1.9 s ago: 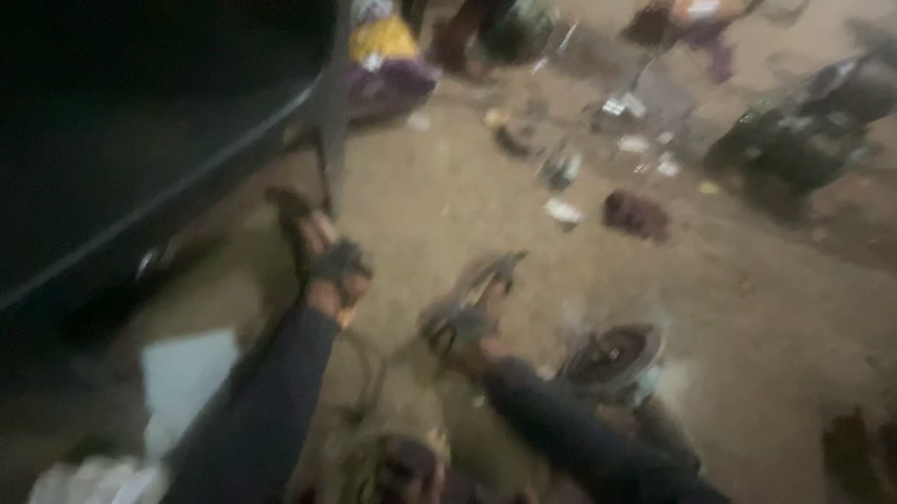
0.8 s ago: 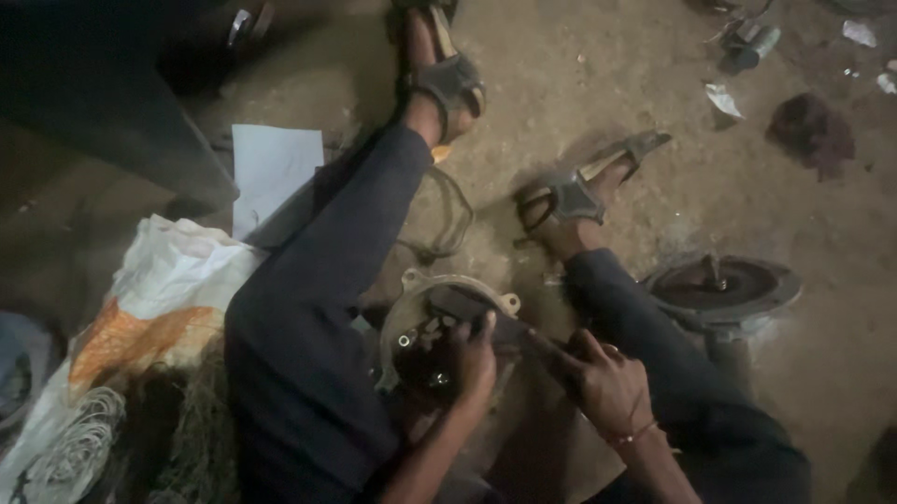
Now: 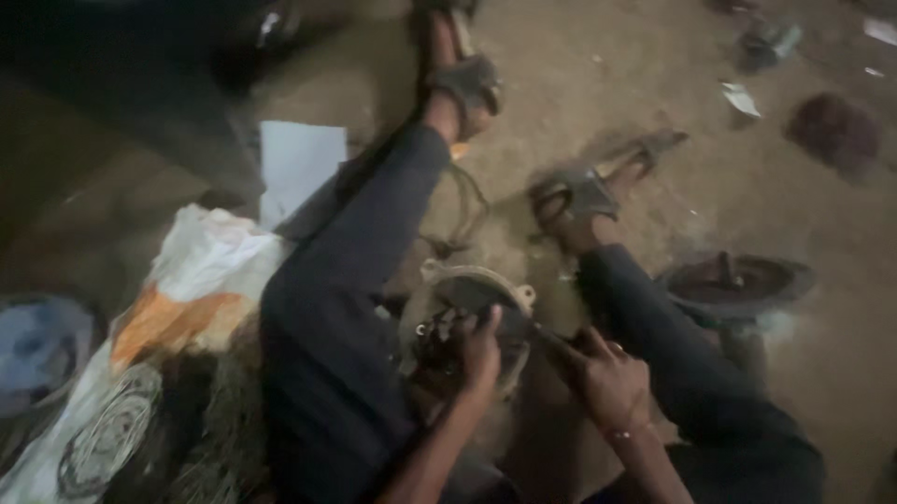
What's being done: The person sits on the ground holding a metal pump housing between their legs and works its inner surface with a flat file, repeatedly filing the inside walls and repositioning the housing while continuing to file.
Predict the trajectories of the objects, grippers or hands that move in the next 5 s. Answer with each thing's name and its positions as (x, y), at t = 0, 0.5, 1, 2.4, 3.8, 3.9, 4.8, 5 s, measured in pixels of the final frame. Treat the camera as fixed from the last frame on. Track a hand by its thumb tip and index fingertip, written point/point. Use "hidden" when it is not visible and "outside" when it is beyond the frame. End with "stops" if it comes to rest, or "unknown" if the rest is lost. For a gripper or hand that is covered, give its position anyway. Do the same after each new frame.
flat metal file: (530, 328) (527, 328) (586, 426) (559, 402) (544, 351) (552, 355) (562, 337) (562, 331)
left hand: (500, 308)/(496, 309) (479, 306)/(472, 312) (496, 276)/(496, 262) (524, 343)/(510, 337) (511, 321)/(497, 312) (513, 323)/(500, 324) (515, 309)/(502, 313) (515, 306)/(505, 308)
right hand: (571, 367)/(557, 345) (574, 358)/(549, 339) (612, 494)/(605, 444) (579, 463)/(567, 414) (579, 420)/(562, 367) (582, 416)/(567, 372) (597, 383)/(572, 345) (602, 372)/(577, 337)

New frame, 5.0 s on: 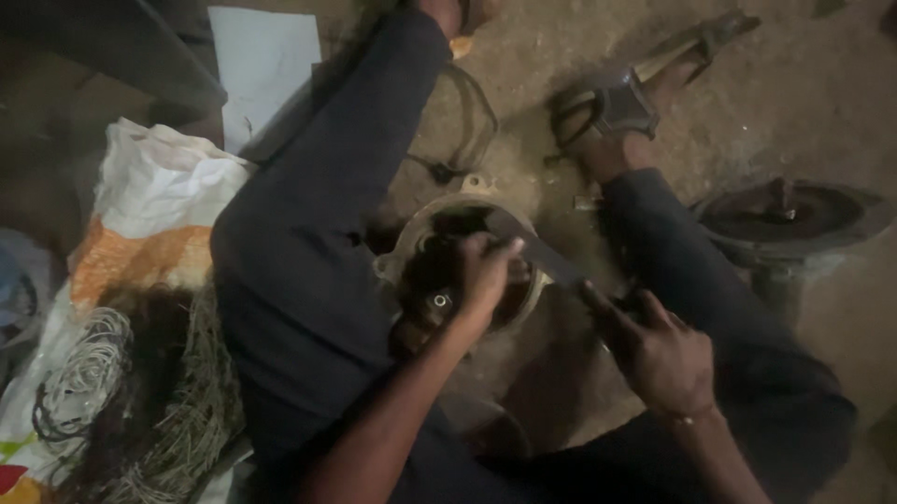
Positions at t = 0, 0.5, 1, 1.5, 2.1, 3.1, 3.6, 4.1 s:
flat metal file: (572, 279) (587, 276) (572, 263) (562, 259) (534, 253) (563, 257) (520, 251) (545, 319)
left hand: (520, 243)/(508, 246) (527, 238)/(519, 239) (516, 235)/(512, 236) (502, 233)/(500, 236) (475, 236)/(481, 241) (490, 226)/(474, 220) (443, 261)/(450, 268) (519, 254)/(508, 241)
right hand: (615, 327)/(589, 287) (623, 315)/(599, 280) (611, 307)/(586, 269) (612, 302)/(585, 271) (595, 287)/(566, 268) (604, 293)/(587, 274) (588, 260)/(563, 250) (588, 381)/(573, 343)

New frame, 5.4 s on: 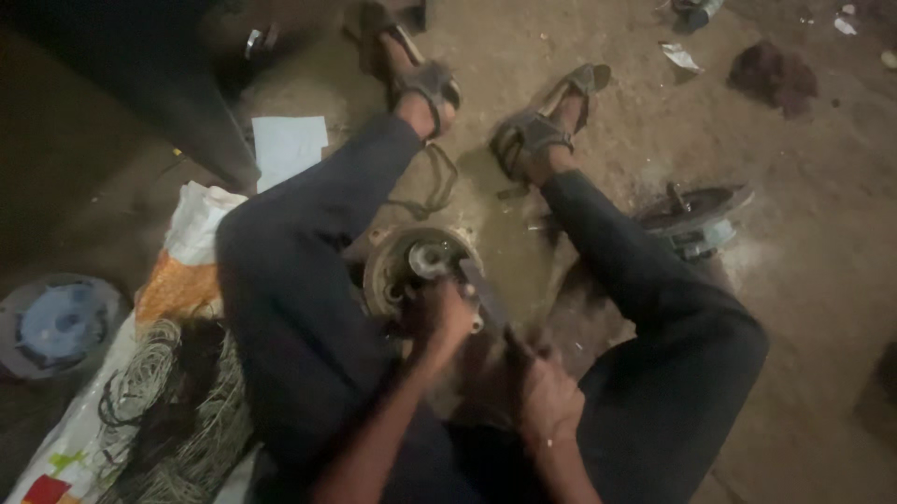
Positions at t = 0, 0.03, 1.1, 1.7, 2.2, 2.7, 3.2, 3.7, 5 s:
flat metal file: (502, 325) (496, 323) (436, 384) (434, 376) (445, 374) (453, 370) (473, 355) (485, 359) (498, 332)
left hand: (466, 290)/(454, 287) (475, 297)/(462, 294) (442, 378)/(429, 359) (426, 421)/(417, 400) (442, 409)/(428, 384) (452, 429)/(439, 415) (477, 396)/(471, 388) (501, 391)/(490, 389) (515, 347)/(500, 334)
right hand: (528, 370)/(524, 360) (527, 373)/(525, 366) (448, 353)/(441, 361) (448, 339)/(435, 348) (457, 337)/(448, 343) (471, 341)/(470, 340) (478, 326)/(474, 328) (490, 327)/(487, 328) (493, 311)/(492, 309)

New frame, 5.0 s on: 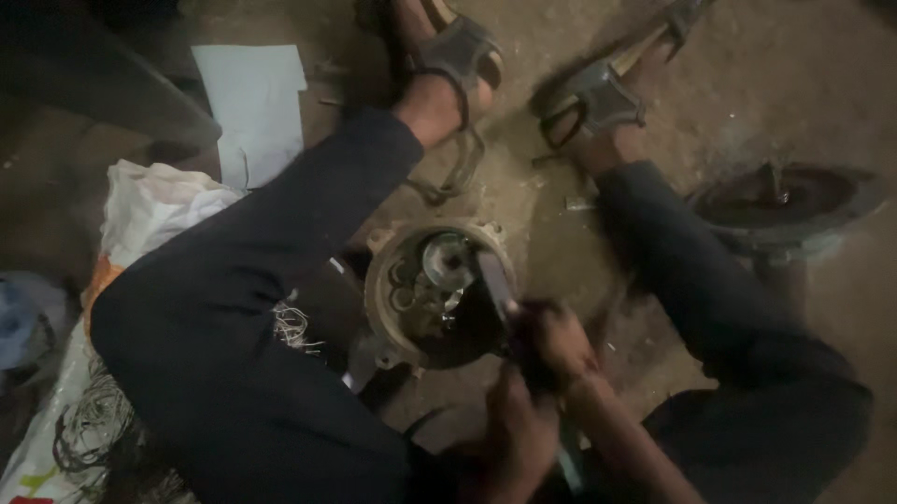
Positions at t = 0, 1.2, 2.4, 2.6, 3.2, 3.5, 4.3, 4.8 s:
flat metal file: (524, 350) (519, 331) (547, 343) (533, 319) (550, 318) (530, 298) (554, 303) (554, 335)
left hand: (546, 381)/(528, 358) (515, 328)/(506, 321) (516, 291)/(500, 311) (499, 276)/(491, 294) (509, 272)/(496, 289) (486, 256)/(478, 264) (506, 263)/(500, 267) (511, 280)/(494, 278)
right hand: (518, 318)/(515, 311) (535, 407)/(543, 333) (584, 418)/(563, 349) (576, 392)/(551, 326) (586, 381)/(578, 352) (574, 365)/(572, 336) (596, 357)/(593, 332) (587, 396)/(582, 360)

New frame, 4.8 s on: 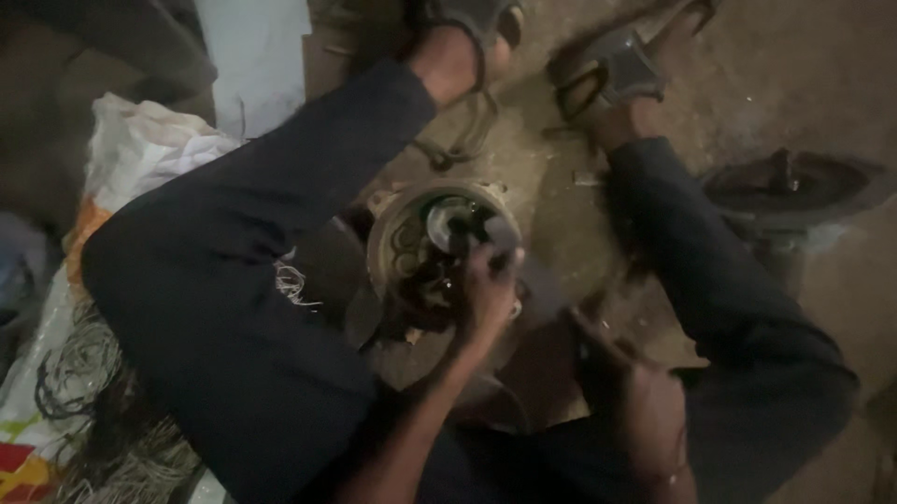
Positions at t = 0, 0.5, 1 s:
flat metal file: (555, 305) (546, 343) (487, 386)
left hand: (514, 248)/(496, 246) (523, 288)/(505, 274) (491, 327)/(477, 317)
right hand: (584, 367)/(582, 332) (573, 423)/(562, 356) (514, 463)/(504, 409)

